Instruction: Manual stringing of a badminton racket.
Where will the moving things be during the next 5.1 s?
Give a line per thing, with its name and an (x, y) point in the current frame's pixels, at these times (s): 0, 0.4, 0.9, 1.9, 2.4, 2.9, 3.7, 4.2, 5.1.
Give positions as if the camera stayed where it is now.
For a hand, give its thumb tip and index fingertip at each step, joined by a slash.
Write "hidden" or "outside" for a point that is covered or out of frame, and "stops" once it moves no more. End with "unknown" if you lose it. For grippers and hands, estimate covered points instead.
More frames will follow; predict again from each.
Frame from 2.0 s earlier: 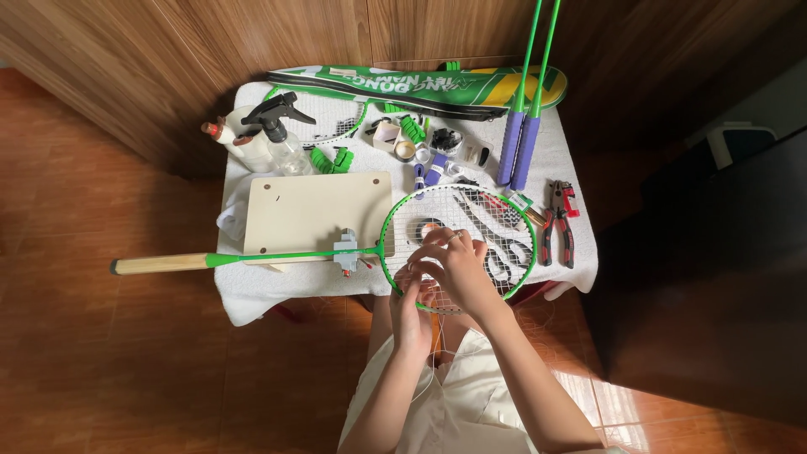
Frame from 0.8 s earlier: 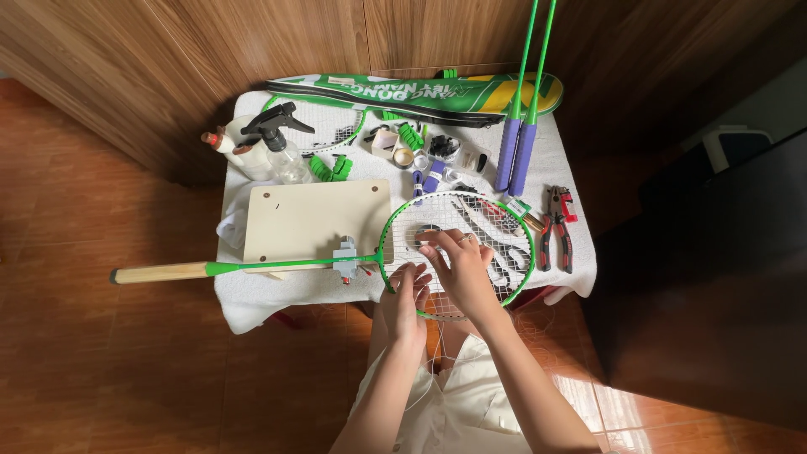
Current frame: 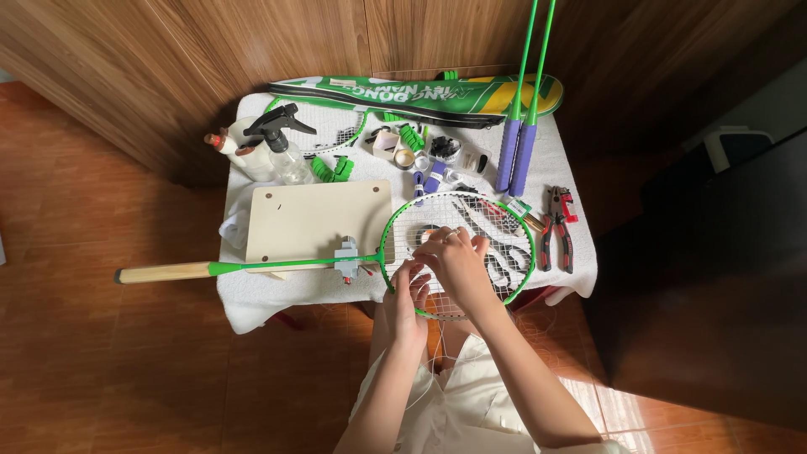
white racket string: (417, 259) (415, 258) (447, 237) (450, 262) (432, 257) (426, 259) (418, 250) stops
left hand: (406, 265)/(415, 265) (401, 266)/(414, 264) (400, 268)/(420, 257) (400, 262)/(431, 254) (402, 265)/(430, 260) (397, 270)/(417, 257) (397, 266)/(420, 256) (393, 255)/(413, 247) (394, 260)/(411, 248)
right hand: (424, 258)/(419, 255) (419, 259)/(417, 256) (451, 239)/(457, 215) (459, 271)/(459, 261) (432, 259)/(432, 250) (432, 278)/(423, 248) (419, 251)/(420, 245) (419, 246)/(426, 239) (417, 251)/(416, 245)

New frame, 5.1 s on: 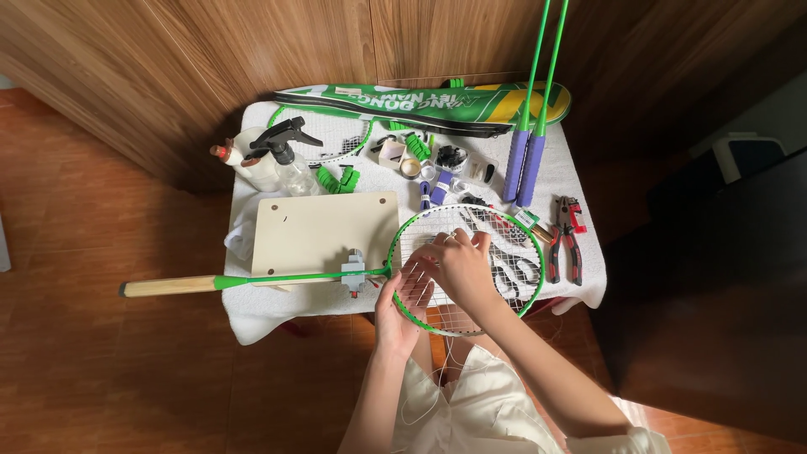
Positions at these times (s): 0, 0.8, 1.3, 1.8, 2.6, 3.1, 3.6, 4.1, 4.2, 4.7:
white racket string: (417, 259) (415, 247) (427, 226) (424, 247) (426, 245) (418, 242) (434, 215) (426, 235) stops
left hand: (396, 273)/(414, 260) (392, 263)/(416, 254) (393, 260)/(417, 247) (392, 259)/(415, 246) (390, 256)/(414, 243) (388, 256)/(414, 242) (368, 274)/(415, 253) (397, 261)/(426, 249) (396, 258)/(425, 244) (393, 256)/(422, 238)
right hand: (420, 265)/(418, 259) (423, 250)/(416, 243) (430, 223)/(430, 221) (424, 252)/(427, 246) (430, 245)/(431, 236) (413, 244)/(421, 240) (434, 216)/(440, 211) (425, 242)/(428, 236) (426, 245)/(429, 236) (439, 248)/(431, 230)

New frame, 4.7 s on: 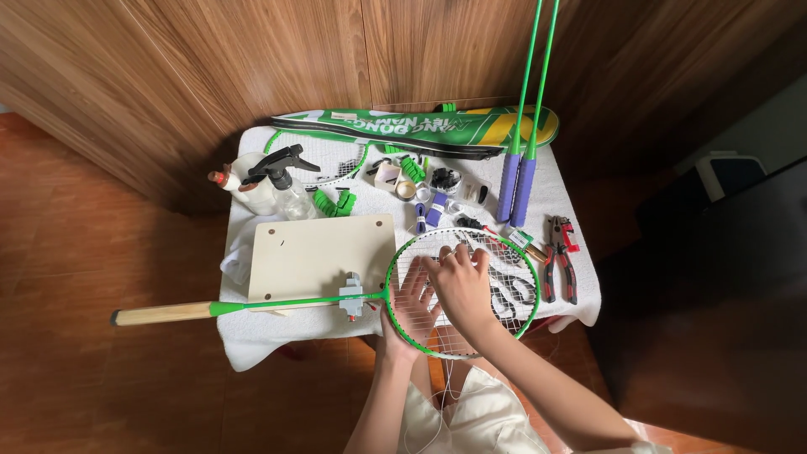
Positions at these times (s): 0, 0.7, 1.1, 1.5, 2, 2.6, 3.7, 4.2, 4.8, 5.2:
white racket string: (426, 261) (429, 253) (422, 247) (431, 234) (437, 245) stops
left hand: (389, 281)/(418, 263) (391, 271)/(423, 253) (390, 272)/(419, 250) (391, 268)/(422, 247) (392, 266)/(426, 249) (394, 263)/(429, 244) (395, 255)/(419, 240) stops
right hand: (435, 274)/(427, 255) (434, 263)/(435, 251) (416, 252)/(428, 254) (433, 234)/(431, 232) (441, 246)/(443, 241) (440, 256)/(446, 251) (436, 244)/(436, 234) (436, 244)/(438, 239) (433, 245)/(434, 241) (435, 244)/(439, 237)

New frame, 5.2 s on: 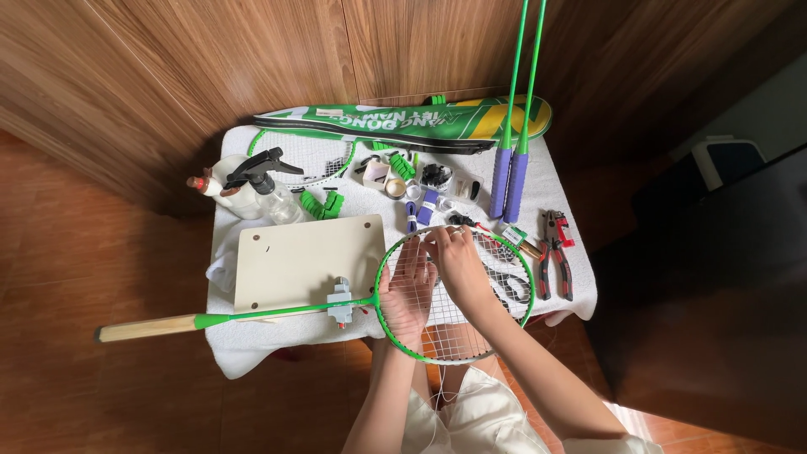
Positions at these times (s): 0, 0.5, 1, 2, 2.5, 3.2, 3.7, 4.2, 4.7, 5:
white racket string: (426, 242) (426, 243) (417, 235) (442, 205) (465, 213) (427, 226) (434, 256) (437, 242) (429, 243) (429, 243)
left hand: (383, 261)/(408, 242) (382, 262)/(410, 241) (379, 258)/(409, 240) (384, 260)/(412, 241) (371, 324)/(399, 313) (361, 279)/(366, 274) (393, 250)/(391, 258) stops
right hand: (426, 247)/(431, 239) (426, 244)/(436, 243) (423, 240)/(422, 227) (454, 205)/(440, 197) (490, 184)/(487, 191) (432, 232)/(430, 221) (441, 259)/(439, 248) (441, 243)/(448, 243) (429, 245)/(443, 249) (429, 245)/(443, 249)

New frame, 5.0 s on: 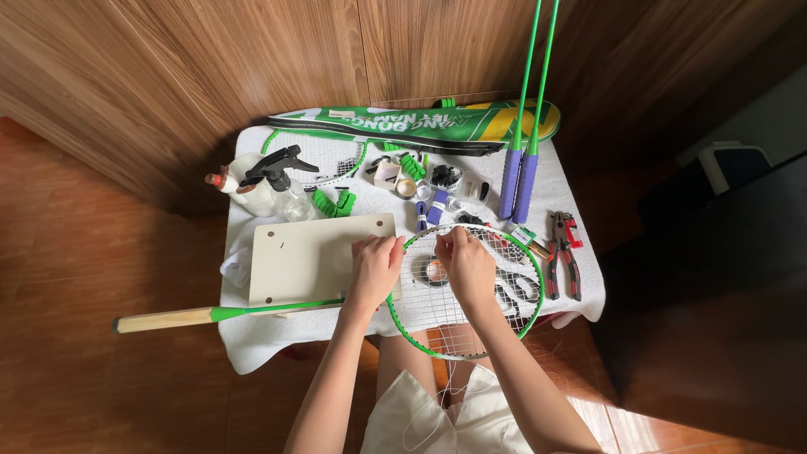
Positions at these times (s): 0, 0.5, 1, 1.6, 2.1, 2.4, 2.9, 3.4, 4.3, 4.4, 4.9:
white racket string: (438, 238) (437, 238) (432, 230) (444, 180) (586, 119) (640, 126) (429, 216) (447, 195) (427, 216) (422, 220) (513, 174)
right hand: (438, 240)/(451, 245) (436, 239)/(449, 244) (432, 232)/(442, 230) (446, 173)/(446, 177) (639, 47)/(627, 52) outside/(688, 11) (426, 224)/(430, 215) (445, 194)/(459, 201) (431, 212)/(427, 203) (419, 222)/(428, 216) (520, 171)/(519, 170)

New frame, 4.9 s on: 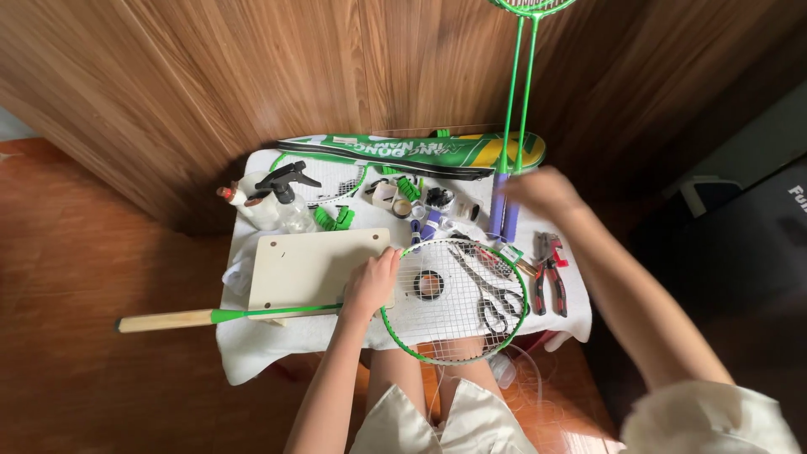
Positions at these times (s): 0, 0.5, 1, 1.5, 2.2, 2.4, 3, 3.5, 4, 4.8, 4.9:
white racket string: (498, 195) (568, 192) (425, 233) (582, 172) (419, 235) (421, 236) (609, 158) (435, 232) (434, 224) (472, 205) (435, 222)
right hand: (504, 193)/(504, 192) (570, 183)/(572, 154) (421, 238)/(429, 234) (597, 160)/(597, 160) (417, 236)/(418, 230) (424, 237)/(427, 233) (627, 150)/(638, 151) (436, 233)/(428, 219) (438, 223)/(437, 221) (477, 197)/(473, 174) (452, 220)/(437, 210)

